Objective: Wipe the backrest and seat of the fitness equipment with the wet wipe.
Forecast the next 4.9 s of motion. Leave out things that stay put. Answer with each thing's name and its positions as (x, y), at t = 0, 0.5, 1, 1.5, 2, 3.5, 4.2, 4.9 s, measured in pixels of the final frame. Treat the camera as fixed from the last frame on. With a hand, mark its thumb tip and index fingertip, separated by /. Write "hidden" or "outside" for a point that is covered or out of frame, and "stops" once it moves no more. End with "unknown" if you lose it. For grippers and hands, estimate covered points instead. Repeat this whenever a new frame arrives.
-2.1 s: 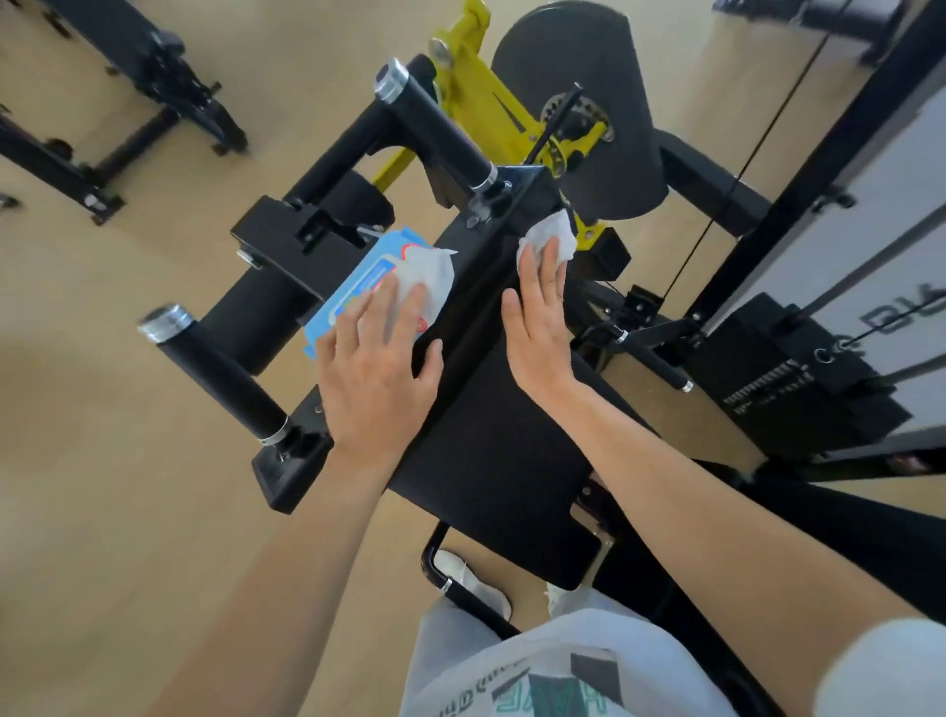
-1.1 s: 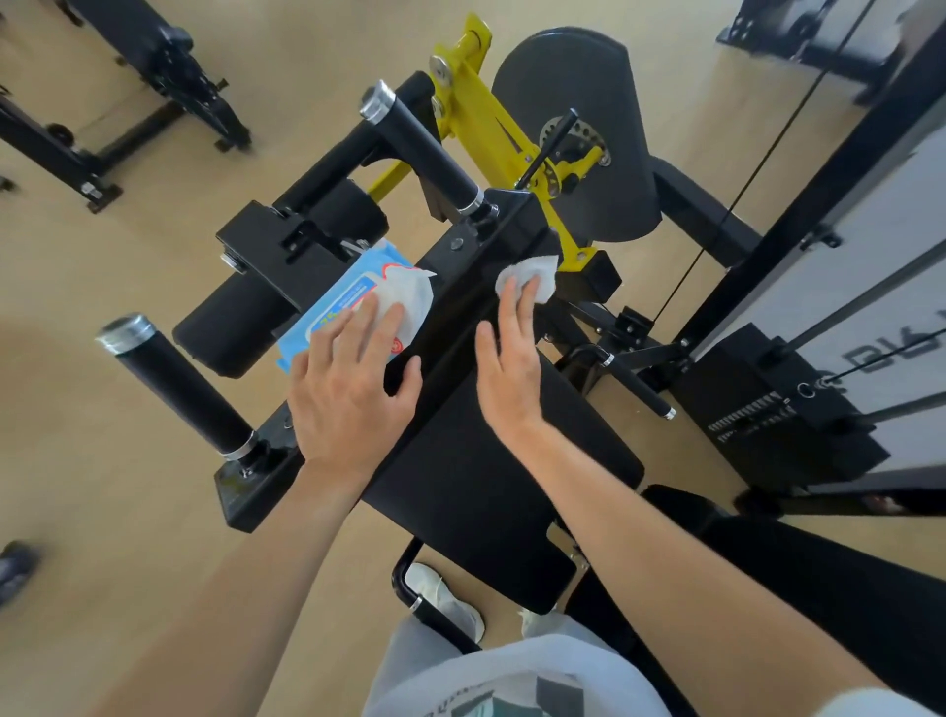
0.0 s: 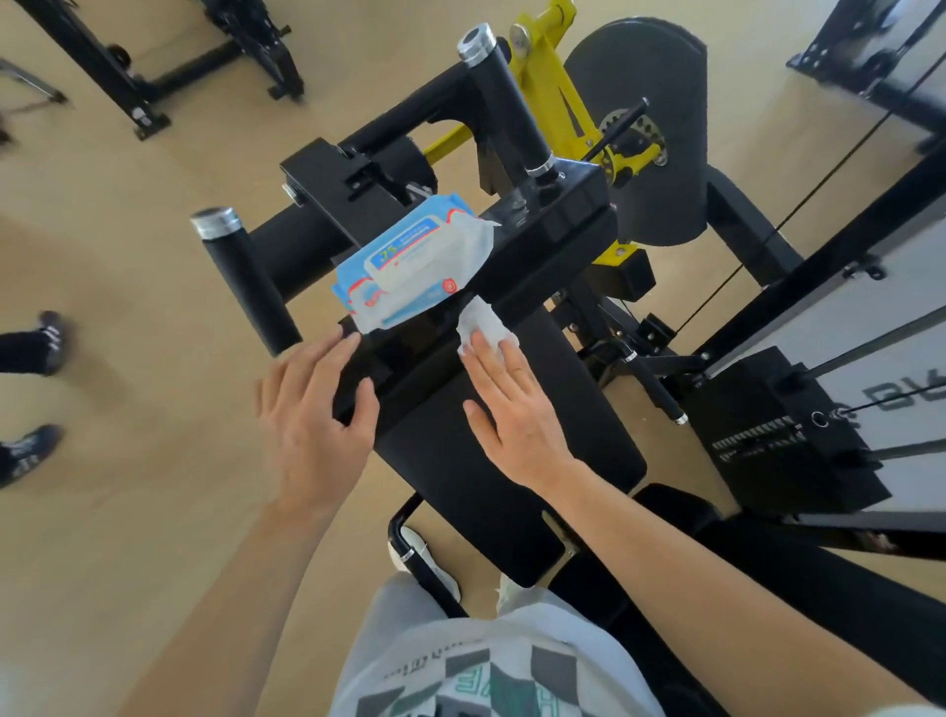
white wet wipe: (483, 325) (426, 363) (419, 372) (325, 454) (310, 536) (302, 440) (342, 466) (400, 433)
left hand: (351, 379)/(342, 339) (301, 422)/(294, 387) (284, 429)/(293, 397) (271, 466)/(259, 434) (301, 523)/(305, 514) (303, 438)/(299, 433) (318, 472)/(318, 470) (291, 461)/(290, 449)
right hand: (470, 395)/(471, 345) (417, 439)/(416, 384) (428, 437)/(415, 385) (356, 508)/(323, 475) (322, 534)/(324, 508) (303, 464)/(298, 460) (379, 473)/(365, 469) (454, 416)/(402, 419)

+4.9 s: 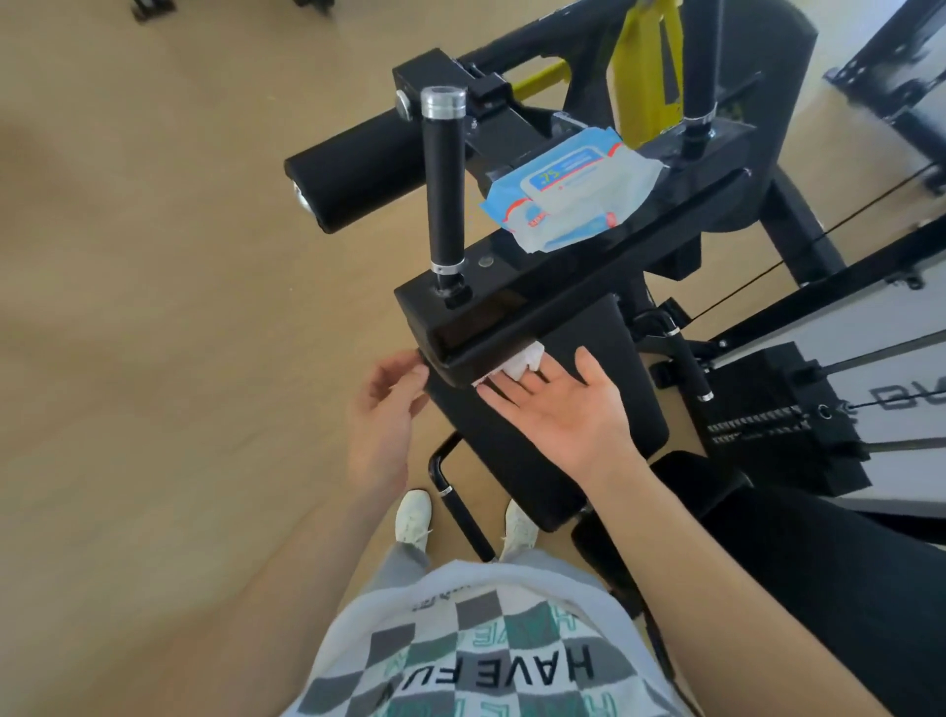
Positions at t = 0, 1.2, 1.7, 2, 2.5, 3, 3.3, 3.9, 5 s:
white wet wipe: (516, 362) (546, 339) (565, 328) (543, 342) (569, 322) (624, 285) (623, 285) (677, 249) (729, 207)
left hand: (420, 372)/(423, 360) (437, 333)/(434, 332) (465, 340)/(456, 303) (486, 341)/(468, 296) (481, 342)/(466, 297) (590, 272)/(585, 209) (617, 255)/(620, 172) (619, 249)/(615, 174) (698, 212)/(723, 145)
right hand: (576, 352)/(517, 349) (616, 318)/(549, 319) (643, 306)/(571, 310) (618, 318)/(550, 321) (625, 304)/(566, 301) (691, 274)/(625, 269) (671, 277)/(614, 267) (737, 247)/(665, 239) (775, 194)/(710, 195)

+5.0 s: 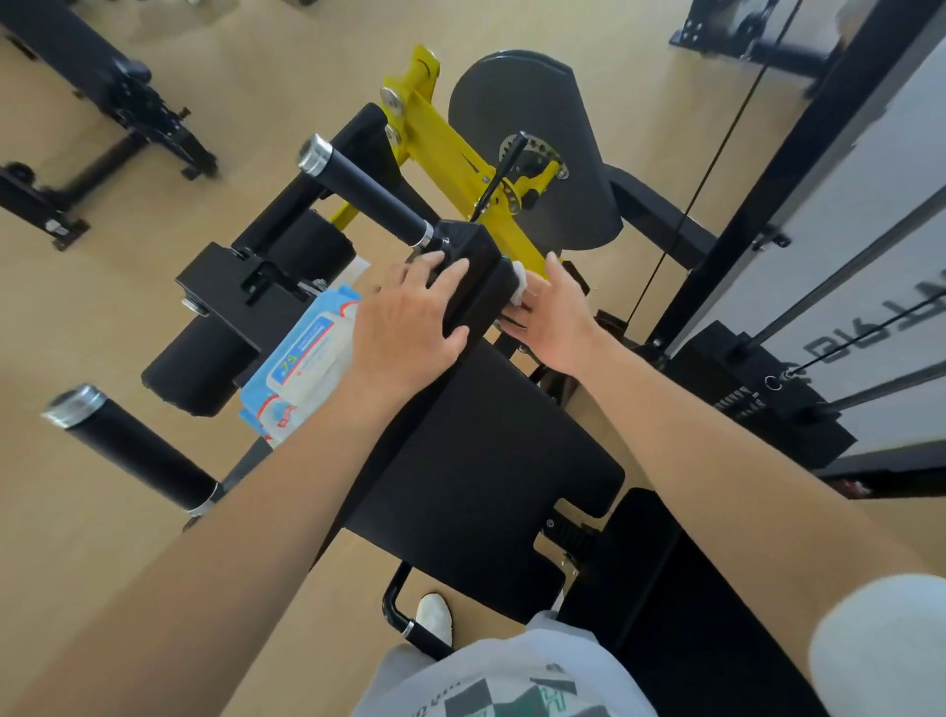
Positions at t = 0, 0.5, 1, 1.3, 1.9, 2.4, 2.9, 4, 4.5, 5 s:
white wet wipe: (519, 282) (521, 280) (523, 279) (524, 277) (483, 343) (447, 390) (421, 476) outside outside outside
left hand: (462, 321)/(453, 255) (459, 322)/(451, 263) (461, 324)/(452, 267) (460, 323)/(453, 269) (454, 331)/(460, 294) (345, 443)/(353, 399) (305, 498)/(311, 464) outside outside outside
right hand: (547, 259)/(501, 275) (526, 221)/(472, 261) (528, 215)/(470, 258) (564, 230)/(499, 265) (522, 311)/(469, 328) (448, 385)/(429, 379) (425, 477)/(413, 460) outside outside outside

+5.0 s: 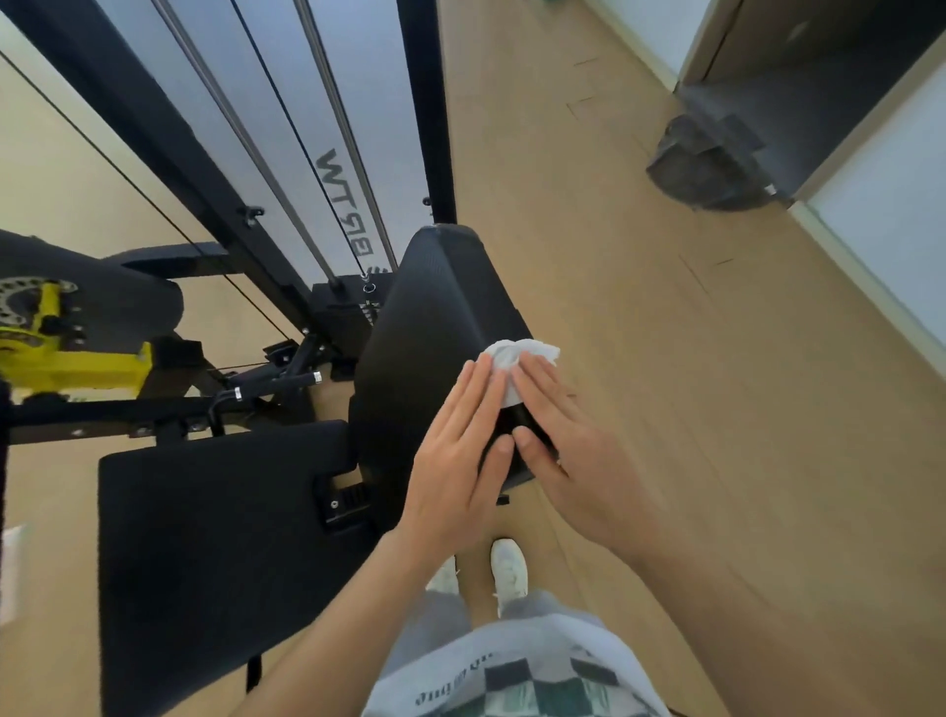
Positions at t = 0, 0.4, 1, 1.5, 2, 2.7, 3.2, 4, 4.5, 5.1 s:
white wet wipe: (517, 365) (481, 273) (480, 270) (536, 386) (541, 441) (484, 498) (457, 521) (437, 530) (420, 538) (409, 547)
left hand: (502, 430)/(496, 374) (463, 302)/(461, 259) (464, 309)/(461, 265) (535, 402)/(527, 393) (533, 465)/(530, 455) (457, 515)/(456, 517) (438, 538)/(445, 530) (421, 539)/(424, 542) (410, 547)/(406, 547) (397, 554)/(396, 552)
right hand: (522, 425)/(519, 365) (488, 312)/(486, 269) (502, 304)/(487, 271) (561, 402)/(553, 393) (565, 452)/(569, 435) (501, 506)/(502, 492) (495, 513)/(482, 514) (441, 541)/(438, 529) (424, 545)/(429, 535) (422, 554)/(422, 553)

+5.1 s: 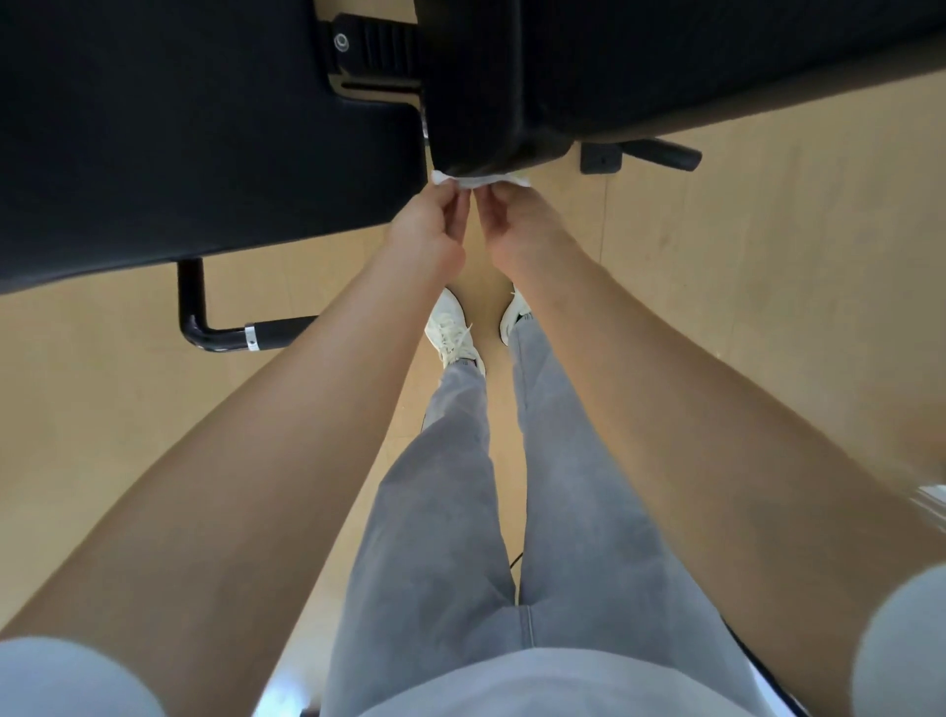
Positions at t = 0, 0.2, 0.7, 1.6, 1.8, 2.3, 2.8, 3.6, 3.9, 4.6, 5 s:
white wet wipe: (480, 180) (470, 184) (469, 161) hidden hidden hidden hidden hidden hidden hidden outside
left hand: (463, 183)/(460, 180) (447, 182)/(443, 175) (435, 151)/(438, 144) unknown
right hand: (497, 203)/(490, 202) (481, 198)/(475, 199) (491, 177)/(486, 179) unknown

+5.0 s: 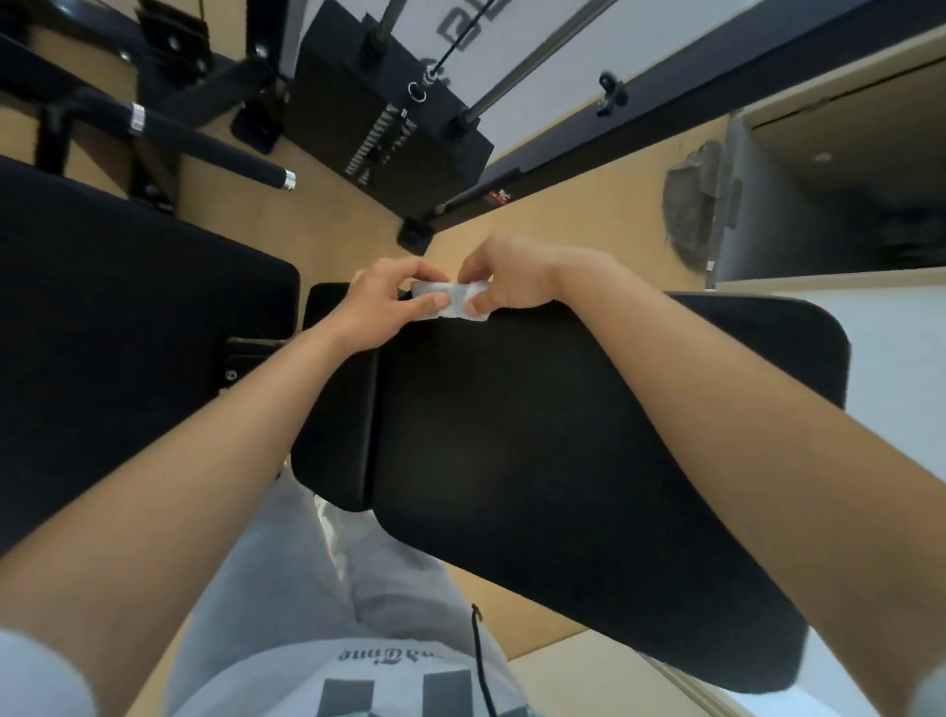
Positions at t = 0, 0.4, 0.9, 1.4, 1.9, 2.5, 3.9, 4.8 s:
white wet wipe: (452, 299) (382, 287) (332, 296) (321, 292) (301, 313) (294, 322) (272, 414) (286, 474)
left hand: (445, 294)/(448, 282) (372, 277)/(374, 276) (311, 295)/(310, 285) (310, 299)/(309, 279) (286, 318)/(276, 296) (306, 298)/(316, 281) (265, 379)/(287, 396) (275, 428)/(303, 451)
right hand: (471, 302)/(458, 285) (399, 295)/(401, 290) (350, 295)/(344, 281) (328, 298)/(326, 280) (313, 302)/(294, 289) (329, 308)/(314, 289) (334, 375)/(311, 354) (338, 401)/(318, 378)

